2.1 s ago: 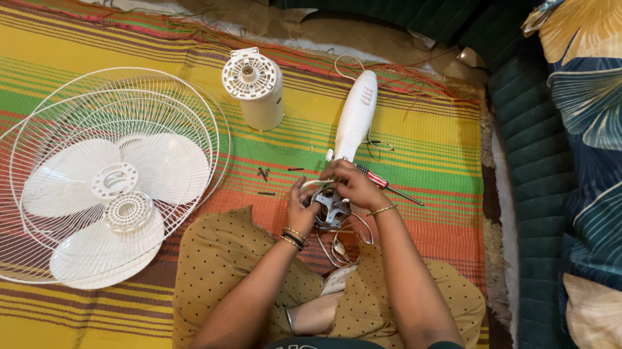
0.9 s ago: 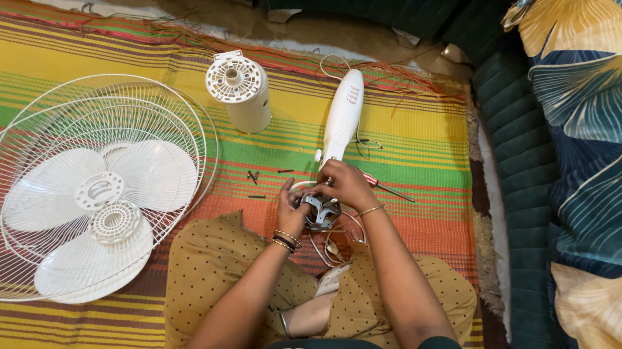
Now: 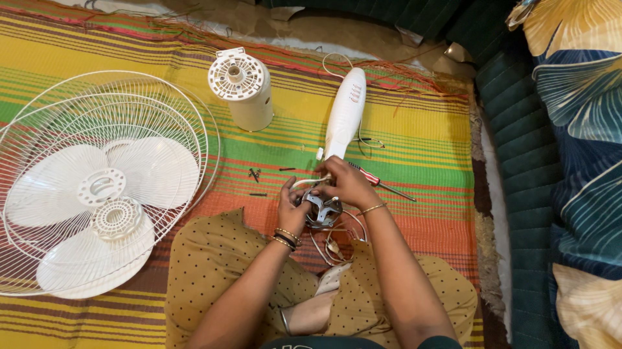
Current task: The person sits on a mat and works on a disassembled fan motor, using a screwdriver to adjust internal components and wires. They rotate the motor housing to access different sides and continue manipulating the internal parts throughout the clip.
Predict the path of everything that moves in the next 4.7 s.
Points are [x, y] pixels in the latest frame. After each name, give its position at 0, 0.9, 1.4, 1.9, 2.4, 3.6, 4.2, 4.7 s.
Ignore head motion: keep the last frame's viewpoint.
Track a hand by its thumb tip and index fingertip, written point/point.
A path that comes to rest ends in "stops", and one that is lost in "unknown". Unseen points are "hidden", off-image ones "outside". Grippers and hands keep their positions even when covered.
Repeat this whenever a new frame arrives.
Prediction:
right hand: [317, 190]/[321, 176] [318, 192]/[317, 183] [316, 186]/[318, 179] [319, 190]/[318, 176] [320, 188]/[322, 182] [322, 184]/[333, 177] stops

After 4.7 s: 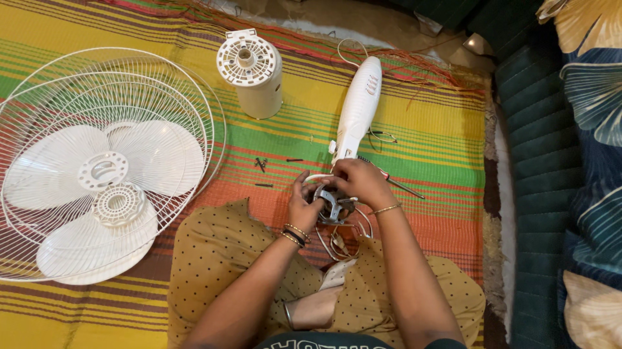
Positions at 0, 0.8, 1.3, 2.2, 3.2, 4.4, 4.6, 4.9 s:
long dark screw: hidden hidden hidden hidden [326, 168] [260, 178] [249, 180] [249, 180]
left hand: [321, 199]/[306, 171] [322, 201]/[308, 171] [321, 200]/[307, 170] [323, 201]/[308, 171] [332, 210]/[315, 172] [253, 168]/[244, 164] [274, 184]/[272, 175] [316, 214]/[302, 193]
right hand: [328, 183]/[340, 178] [335, 180]/[343, 174] [333, 186]/[334, 174] [335, 186]/[334, 179] [336, 164]/[334, 160] [333, 169]/[328, 166] [339, 165]/[334, 162] [375, 160]/[362, 158]

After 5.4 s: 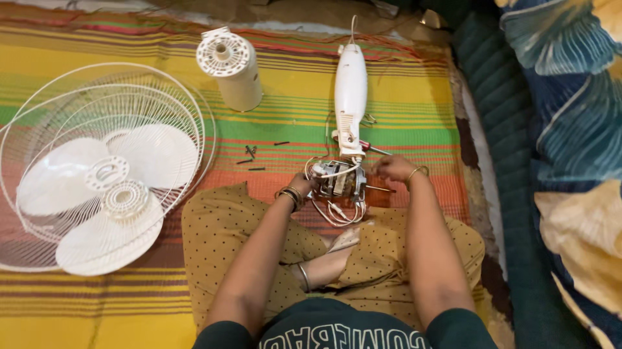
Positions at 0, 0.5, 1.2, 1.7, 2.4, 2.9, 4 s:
metal fan motor: [338, 181] [340, 175] [330, 146] [325, 139] [323, 145] [344, 122] [431, 103]
long white fan neck housing: [350, 97] [355, 93] [347, 78] [341, 74] [338, 79] [326, 69] [314, 97]
left hand: [318, 184]/[318, 182] [313, 173]/[313, 160] [303, 156]/[296, 147] [317, 167]/[297, 149] [317, 175]/[299, 151] [321, 144]/[296, 113] [397, 156]/[397, 100]
right hand: [376, 170]/[374, 171] [347, 202]/[356, 170] [332, 184]/[350, 147] [329, 175]/[343, 142] [330, 184]/[340, 148] [322, 176]/[334, 139] [406, 163]/[381, 151]

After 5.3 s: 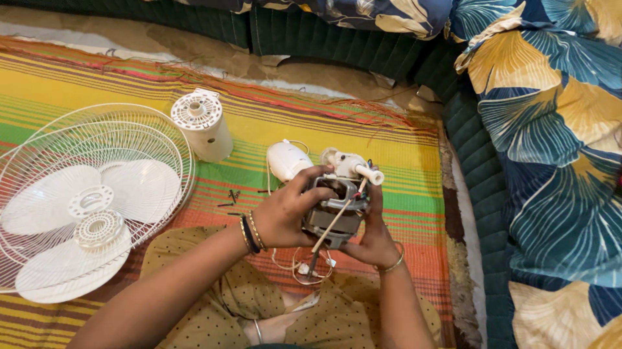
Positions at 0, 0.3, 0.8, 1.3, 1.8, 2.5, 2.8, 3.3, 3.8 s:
metal fan motor: [337, 202] [351, 205] [322, 202] [279, 185] [291, 201] [287, 201] [285, 198] stops
long white fan neck housing: [289, 162] [291, 165] [321, 208] [352, 251] [392, 264] [392, 264] [392, 264] [392, 264] [378, 256]
left hand: [323, 243]/[332, 192] [331, 253]/[352, 192] [323, 262]/[304, 174] [267, 203]/[268, 173] [284, 200]/[279, 198] [278, 191]/[282, 197] [276, 191]/[280, 199] [280, 191]/[281, 198] [255, 188]/[266, 185]
right hand: [335, 239]/[371, 186] [327, 235]/[379, 186] [335, 239]/[351, 186] [295, 204]/[280, 166] [283, 181]/[292, 189] [282, 176]/[287, 185] [282, 171]/[288, 174] [304, 208]/[309, 197] [275, 211]/[300, 175]

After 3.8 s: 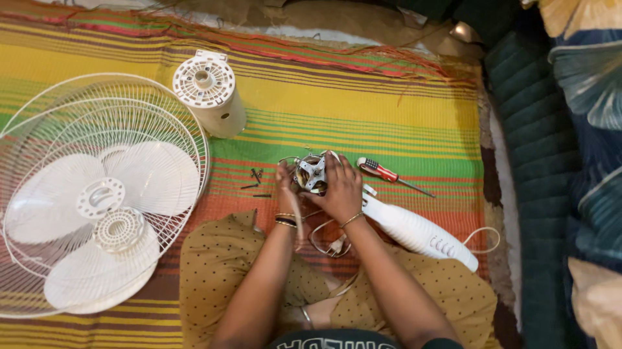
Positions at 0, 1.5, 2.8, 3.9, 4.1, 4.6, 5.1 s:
metal fan motor: [315, 174] [321, 177] [324, 191] [321, 185] [321, 185] [328, 181] [330, 178]
long white fan neck housing: [418, 233] [423, 234] [428, 211] [430, 210] [432, 211] [427, 205] [433, 198]
left hand: [278, 169]/[285, 160] [311, 208]/[299, 180] [325, 211]/[312, 172] [320, 173]/[317, 180] [320, 171]/[322, 179] [322, 163]/[317, 173] [330, 173]/[314, 155]
right hand: [305, 195]/[331, 153] [305, 200]/[336, 151] [316, 215]/[319, 171] [320, 211]/[318, 155] [321, 210]/[319, 156] [341, 213]/[345, 203] [332, 203]/[339, 187]

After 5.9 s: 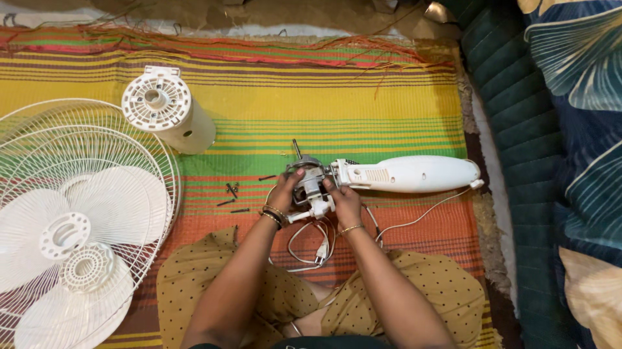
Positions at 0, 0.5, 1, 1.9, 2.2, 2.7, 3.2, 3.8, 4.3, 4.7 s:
metal fan motor: [310, 184] [332, 185] [330, 171] [328, 161] [330, 161] [330, 165] [327, 171] [329, 170] [330, 173] [324, 176]
long white fan neck housing: [412, 174] [420, 170] [425, 167] [427, 163] [426, 163] [422, 169] [421, 172] [425, 171] stops
left hand: [299, 171]/[297, 174] [304, 180]/[319, 193] [304, 178]/[317, 192] [305, 173]/[316, 185] [305, 176]/[316, 185] [302, 176]/[311, 193] [299, 171]/[305, 179] [305, 172]/[305, 183] [314, 196]/[321, 143] [314, 199]/[314, 150]
right hand: [327, 182]/[326, 191] [360, 171]/[349, 173] [366, 165]/[354, 163] [360, 179]/[375, 131] [342, 179]/[334, 136] [337, 185]/[351, 147] [337, 191]/[350, 153] [342, 186]/[350, 148] [338, 194]/[332, 152] [335, 195]/[333, 152]

